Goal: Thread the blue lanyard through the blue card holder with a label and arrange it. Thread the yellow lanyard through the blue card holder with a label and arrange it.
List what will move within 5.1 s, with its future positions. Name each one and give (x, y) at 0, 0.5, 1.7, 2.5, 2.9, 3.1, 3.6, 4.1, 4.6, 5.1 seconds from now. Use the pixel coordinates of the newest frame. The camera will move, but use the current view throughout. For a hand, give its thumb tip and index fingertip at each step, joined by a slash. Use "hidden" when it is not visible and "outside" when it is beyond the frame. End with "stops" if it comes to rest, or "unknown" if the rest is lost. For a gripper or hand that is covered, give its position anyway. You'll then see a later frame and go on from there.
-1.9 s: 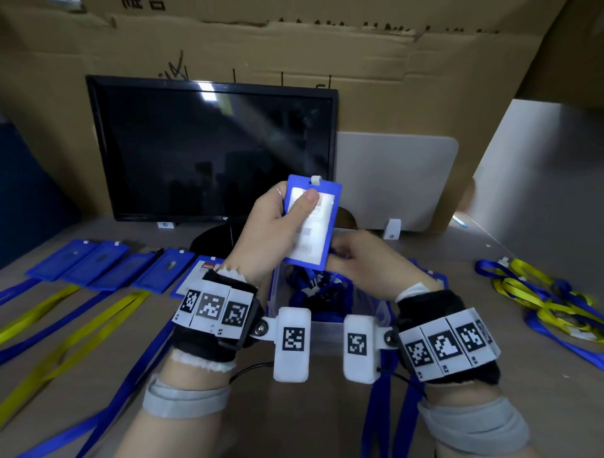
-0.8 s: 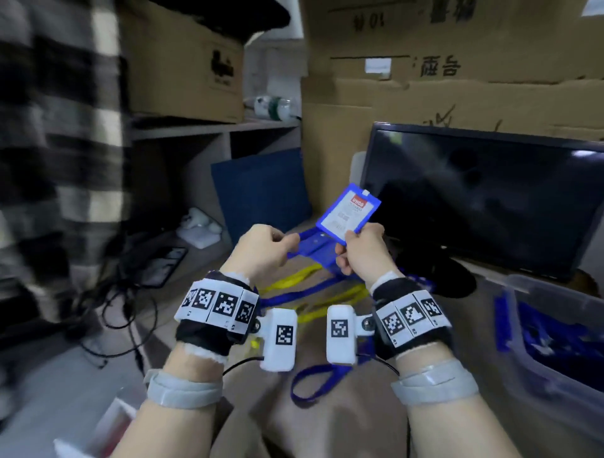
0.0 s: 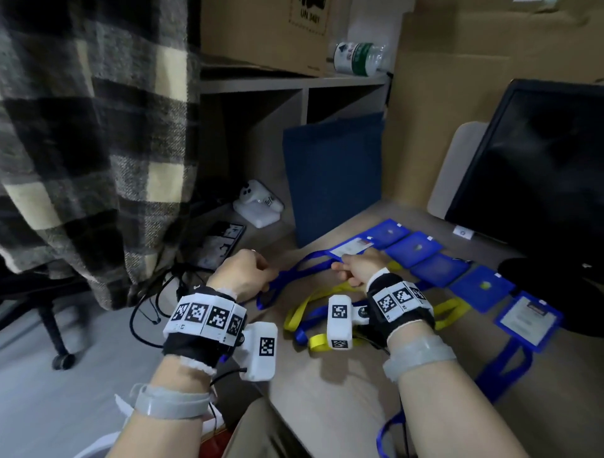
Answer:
blue lanyard with white clip: (293, 272) (435, 298) stops
left hand: (277, 269)/(272, 276) (450, 249)/(439, 256) outside outside outside outside outside outside unknown
right hand: (347, 259)/(342, 263) (473, 260)/(478, 251) outside outside outside outside outside outside unknown

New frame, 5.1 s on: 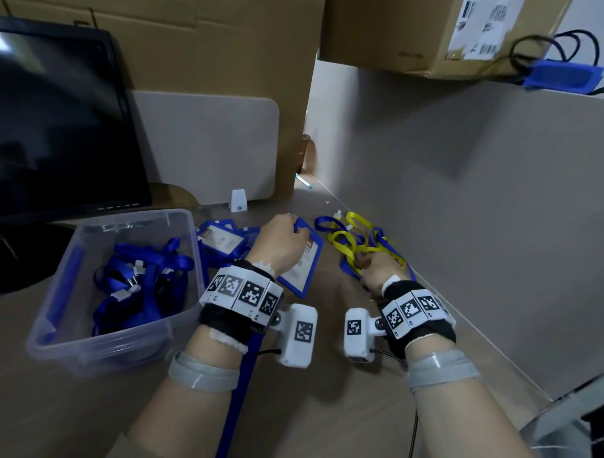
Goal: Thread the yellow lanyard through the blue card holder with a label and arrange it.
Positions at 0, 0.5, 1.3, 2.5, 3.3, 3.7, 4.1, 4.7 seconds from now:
blue card holder with label: (302, 260) (299, 259) (268, 260) outside outside outside outside outside
yellow lanyard: (357, 246) (358, 238) (305, 258) (63, 208) (2, 219) (206, 347) outside outside
left hand: (306, 226)/(306, 236) (304, 224)/(304, 228) (283, 213)/(281, 225) (28, 235)/(50, 215) outside outside outside outside
right hand: (360, 270)/(357, 267) (357, 248)/(363, 252) (314, 220)/(341, 205) (58, 206)/(57, 220) (38, 217)/(22, 226) (27, 241)/(31, 260) (18, 246)/(6, 250) outside

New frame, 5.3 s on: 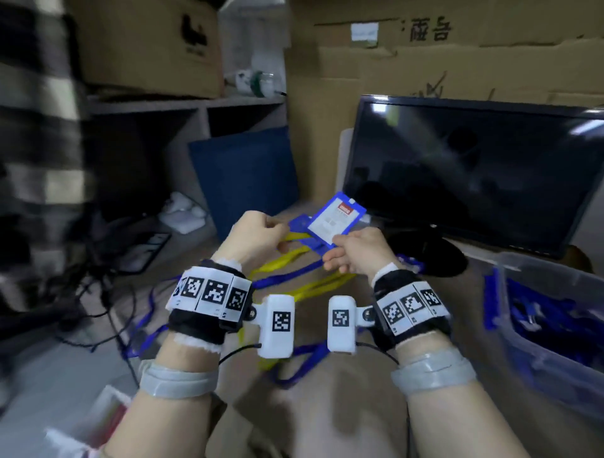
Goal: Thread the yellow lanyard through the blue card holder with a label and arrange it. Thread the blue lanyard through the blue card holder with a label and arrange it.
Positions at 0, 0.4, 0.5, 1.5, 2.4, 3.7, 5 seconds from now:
blue card holder with label: (336, 219) (286, 240) (280, 244) (331, 259) hidden hidden hidden
yellow lanyard: (291, 247) (234, 266) (233, 268) (300, 279) hidden hidden hidden
blue card holder with label: hidden hidden hidden hidden outside outside (596, 283)
left hand: (288, 229)/(287, 249) (209, 267)/(216, 275) (206, 271)/(216, 277) (582, 271)/(564, 279) outside outside outside
right hand: (337, 240)/(337, 248) (294, 255)/(292, 259) (293, 258)/(290, 260) outside outside outside outside

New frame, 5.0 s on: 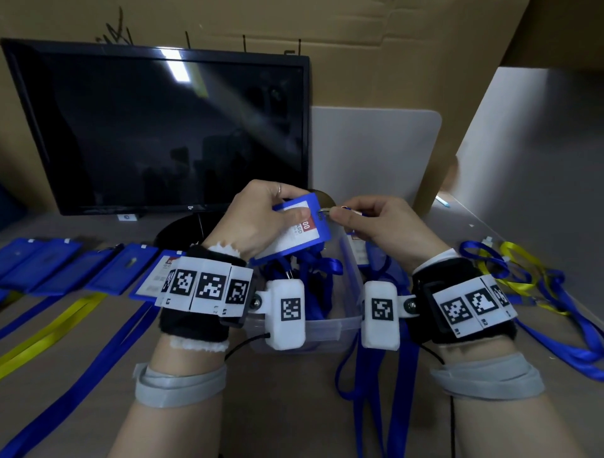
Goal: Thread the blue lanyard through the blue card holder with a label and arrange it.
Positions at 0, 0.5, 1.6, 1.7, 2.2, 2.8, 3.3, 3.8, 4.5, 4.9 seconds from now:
blue card holder with label: (293, 231) (300, 234) (275, 233) (270, 233) (266, 234) (275, 236) (401, 248) (475, 271) (423, 254) (321, 252)
blue lanyard with metal hook: (363, 378) (363, 373) (350, 203) (348, 191) (356, 159) (303, 265) (303, 265) (303, 265) (303, 265) hidden
blue lanyard with metal hook: (563, 330) (563, 330) (563, 330) (563, 330) (563, 330) (563, 330) (563, 330) (526, 322) (493, 307) (369, 191)
left hand: (309, 209)/(318, 199) (313, 211)/(313, 199) (278, 192)/(281, 205) (272, 194)/(275, 207) (265, 192)/(270, 209) (284, 188)/(282, 212) (398, 225)/(411, 221) (477, 240)/(493, 238) (421, 219)/(435, 219) (325, 215)/(332, 223)
right hand: (331, 211)/(331, 215) (337, 208)/(333, 211) (357, 209)/(355, 210) (366, 196)/(363, 204) (390, 155)/(357, 176) (329, 214)/(325, 229) (445, 245)/(436, 245) (519, 310)/(502, 289) (477, 290)/(464, 276) (352, 199)/(350, 210)

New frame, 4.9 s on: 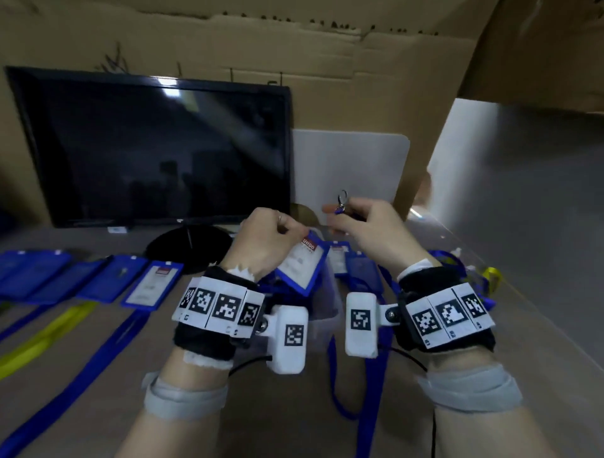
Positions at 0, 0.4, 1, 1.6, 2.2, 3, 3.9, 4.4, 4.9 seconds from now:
blue card holder with label: (303, 262) (268, 255) (270, 253) (264, 243) (263, 237) (263, 235) (242, 210) (193, 228) outside
blue lanyard with metal hook: (343, 208) (305, 227) (296, 225) (316, 214) (311, 214) (294, 209) (265, 258) (245, 221) outside
left hand: (306, 228)/(313, 235) (272, 231)/(276, 224) (274, 228)/(273, 233) (272, 230)/(263, 207) (270, 224)/(267, 217) (265, 209)/(265, 215) (231, 179)/(231, 183) (187, 193)/(181, 196) outside
right hand: (330, 214)/(328, 224) (280, 224)/(279, 228) (283, 227)/(278, 224) (302, 210)/(296, 212) (296, 212)/(291, 215) (293, 208)/(281, 209) (270, 274)/(273, 272) (281, 208)/(281, 226) outside

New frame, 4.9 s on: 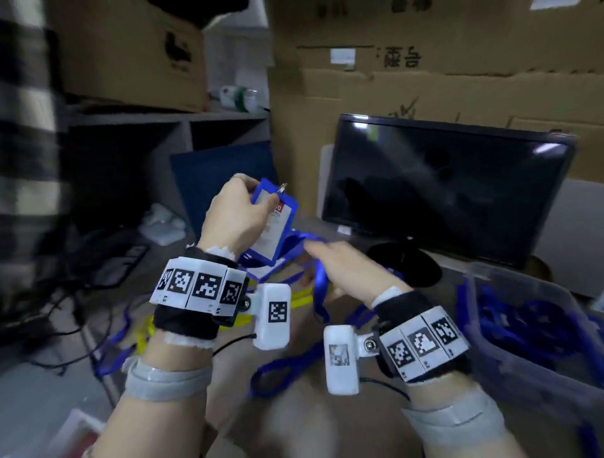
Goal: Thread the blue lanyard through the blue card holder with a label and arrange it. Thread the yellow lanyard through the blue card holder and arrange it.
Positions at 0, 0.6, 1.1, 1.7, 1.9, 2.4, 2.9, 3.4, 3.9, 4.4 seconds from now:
blue card holder with label: (271, 222) (270, 240) (297, 271) (302, 271) stops
blue lanyard with metal hook: (316, 264) (216, 297) (229, 296) (212, 347) (212, 347) hidden hidden hidden hidden hidden
plain blue card holder: hidden hidden hidden hidden hidden outside outside (591, 305) (569, 290) (584, 314)
left hand: (280, 191)/(271, 191) (236, 237)/(230, 253) (230, 275)/(215, 294) (399, 233)/(394, 243) (530, 248)/(525, 257) outside outside (594, 282)/(595, 292) (572, 267)/(582, 271) (597, 296)/(596, 308)
right hand: (308, 240)/(302, 267) (275, 239)/(273, 247) (307, 277)/(304, 273) (414, 245)/(409, 240) (552, 263)/(541, 260) outside outside outside outside outside

